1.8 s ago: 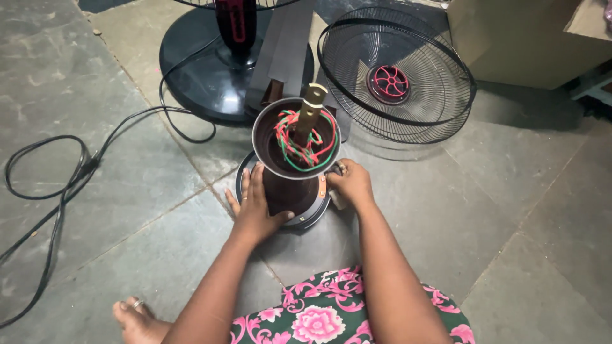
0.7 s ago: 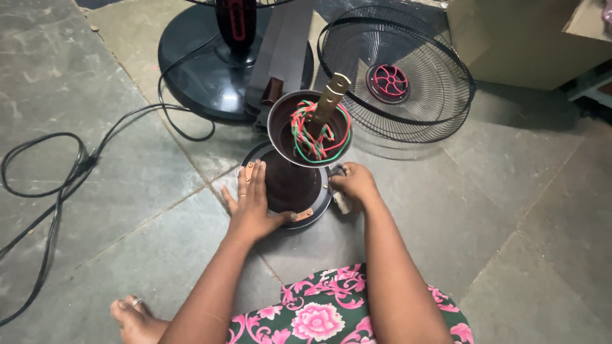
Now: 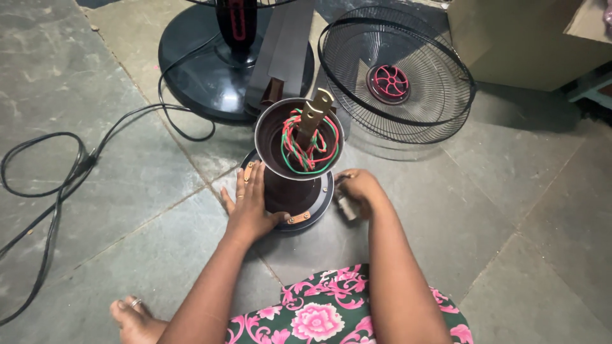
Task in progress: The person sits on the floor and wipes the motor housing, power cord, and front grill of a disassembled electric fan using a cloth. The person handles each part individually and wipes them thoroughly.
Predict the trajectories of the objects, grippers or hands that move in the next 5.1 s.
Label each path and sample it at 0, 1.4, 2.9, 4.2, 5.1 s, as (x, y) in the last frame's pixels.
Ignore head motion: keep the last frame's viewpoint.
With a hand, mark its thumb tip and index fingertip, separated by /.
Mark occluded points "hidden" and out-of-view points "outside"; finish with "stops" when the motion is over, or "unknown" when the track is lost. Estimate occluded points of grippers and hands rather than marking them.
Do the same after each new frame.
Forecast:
dark brown fan motor housing with rod and wires: (293, 172) (290, 165) (134, 141) (89, 113) (95, 104)
patterned wiping cloth: (346, 201) (347, 177) stops
left hand: (288, 220)/(259, 162) (286, 198)/(262, 152) (144, 136)/(142, 127) (105, 98)/(90, 91) (219, 187)/(191, 162)
right hand: (340, 179)/(334, 175) (316, 245)/(330, 207) (314, 256)/(327, 189) stops

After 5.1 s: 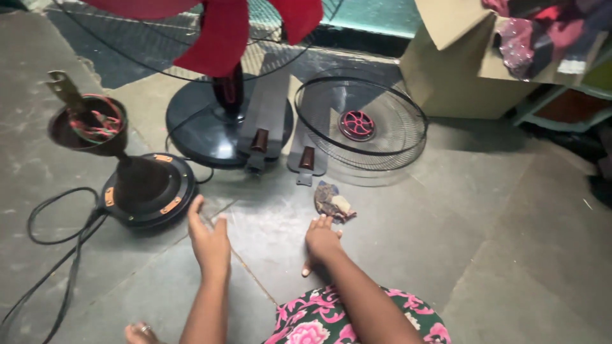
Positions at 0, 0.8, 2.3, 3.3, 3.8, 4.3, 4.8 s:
patterned wiping cloth: (333, 202) (333, 202) (333, 202) (340, 191) (372, 187) (310, 250) (286, 226)
black fan grill rim ring: (361, 117) (361, 117) (283, 163) (294, 178) (292, 180) (290, 184) (323, 171)
left hand: (223, 218)/(201, 200) (241, 208)/(254, 199) (238, 210)/(232, 199) (231, 211)/(224, 197) (224, 208)/(216, 194) (222, 210)/(216, 197) (251, 210)/(251, 196)
right hand: (309, 277)/(317, 217) (365, 159)/(364, 142) (299, 211)/(300, 202) (347, 175)/(349, 167) (364, 180)/(377, 173) (311, 270)/(303, 254) (279, 230)/(279, 224)

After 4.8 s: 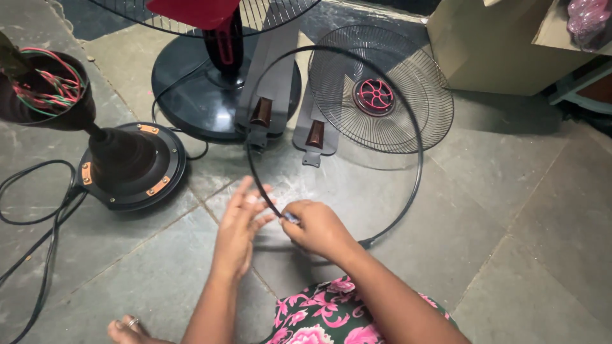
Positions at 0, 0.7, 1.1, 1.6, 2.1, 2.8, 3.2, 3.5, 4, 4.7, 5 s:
patterned wiping cloth: (292, 220) (329, 211) (297, 213) (314, 189) (329, 184) (294, 210) (291, 211) (283, 219) (291, 216) (291, 216) (312, 212)
black fan grill rim ring: (334, 146) (324, 157) (339, 140) (348, 156) (300, 135) (298, 134) (299, 136) (299, 136) (301, 135) (293, 134) (284, 132)
left hand: (249, 198)/(250, 179) (248, 199)/(235, 175) (263, 210)/(260, 189) (293, 218)/(295, 211) (264, 201)/(267, 196) (262, 199)/(264, 199) (266, 200)/(267, 199) (266, 199)/(265, 199) (264, 199)/(266, 202) (261, 198)/(260, 200) (253, 194)/(252, 197)
right hand: (283, 223)/(283, 215) (319, 198)/(317, 202) (282, 221)/(287, 212) (312, 179)/(314, 167) (347, 154)/(332, 164) (287, 217)/(285, 205) (283, 226)/(294, 211) (286, 220)/(288, 218) (297, 226)/(289, 210) (296, 225)/(293, 214) (316, 218)/(310, 209)

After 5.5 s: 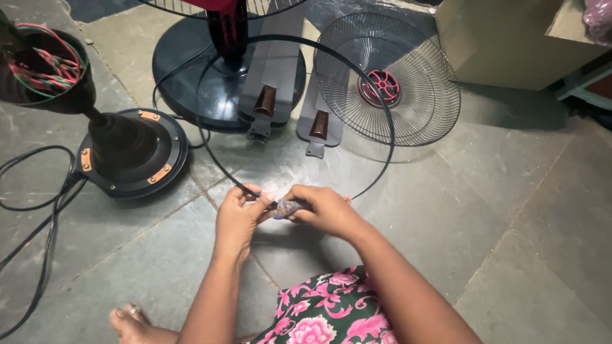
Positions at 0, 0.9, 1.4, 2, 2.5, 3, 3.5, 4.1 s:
patterned wiping cloth: (289, 207) (306, 214) (275, 208) (277, 212) (281, 213) (309, 210) stops
black fan grill rim ring: (295, 122) (281, 128) (284, 127) (298, 130) (286, 129) (280, 126) stops
left hand: (267, 194)/(259, 189) (240, 191)/(229, 186) (249, 189)/(237, 183) (258, 192)/(250, 185) (247, 188)/(241, 188) (242, 186)/(235, 185) (235, 184)/(230, 180) (249, 191)/(240, 186)
right hand: (294, 217)/(288, 204) (313, 224)/(300, 212) (282, 219)/(279, 201) (287, 223)/(285, 206) (288, 218)/(286, 201) (313, 217)/(312, 202) (316, 221)/(311, 208) (318, 221)/(313, 208)

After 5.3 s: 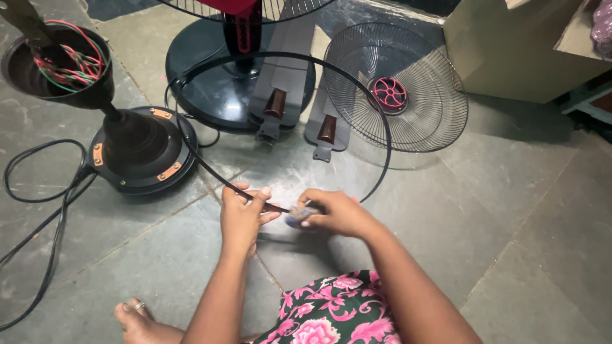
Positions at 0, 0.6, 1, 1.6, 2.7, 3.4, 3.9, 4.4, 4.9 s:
patterned wiping cloth: (300, 216) (290, 216) (296, 212) (304, 213) (325, 212) (327, 211) (296, 203) (312, 196) (316, 186)
black fan grill rim ring: (282, 133) (297, 132) (294, 132) (295, 129) (294, 133) (295, 131) (294, 120) (290, 112) (326, 112)
left hand: (264, 191)/(247, 186) (268, 191)/(252, 183) (276, 195)/(255, 183) (265, 191)/(248, 181) (264, 191)/(246, 181) (262, 187)/(250, 177) (277, 194)/(271, 187) (289, 197)/(271, 168) (374, 286)/(384, 248)
right hand: (308, 224)/(303, 208) (297, 225)/(293, 208) (303, 220)/(300, 204) (310, 219)/(304, 205) (333, 219)/(326, 207) (335, 216)/(333, 202) (305, 211)/(301, 196) (321, 200)/(316, 187) (326, 192)/(323, 178)

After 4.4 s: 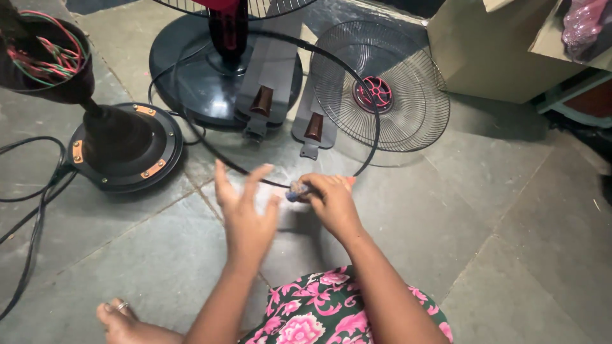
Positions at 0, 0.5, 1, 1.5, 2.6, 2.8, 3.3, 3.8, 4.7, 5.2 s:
patterned wiping cloth: (299, 192) (304, 183) (300, 188) (307, 205) (283, 208) (304, 209) (309, 206) (297, 208) (315, 203) (321, 200)
black fan grill rim ring: (277, 109) (313, 109) (309, 110) (282, 119) (283, 123) (280, 124) (280, 123) (277, 123) (273, 125) (272, 125)
left hand: (276, 194)/(258, 165) (360, 279)/(370, 243) (265, 187)/(240, 167) (244, 180)/(248, 185) (250, 186)/(245, 186) (242, 183)/(237, 181) (243, 182)/(241, 183) (244, 182)/(242, 184) (239, 184)/(229, 184) (229, 182)/(221, 176)
right hand: (308, 196)/(304, 183) (314, 189)/(311, 175) (310, 194)/(307, 180) (316, 209)/(310, 197) (294, 216)/(290, 200) (312, 214)/(306, 201) (316, 212)/(310, 199) (308, 212)/(300, 197) (324, 208)/(318, 197) (331, 204)/(324, 193)

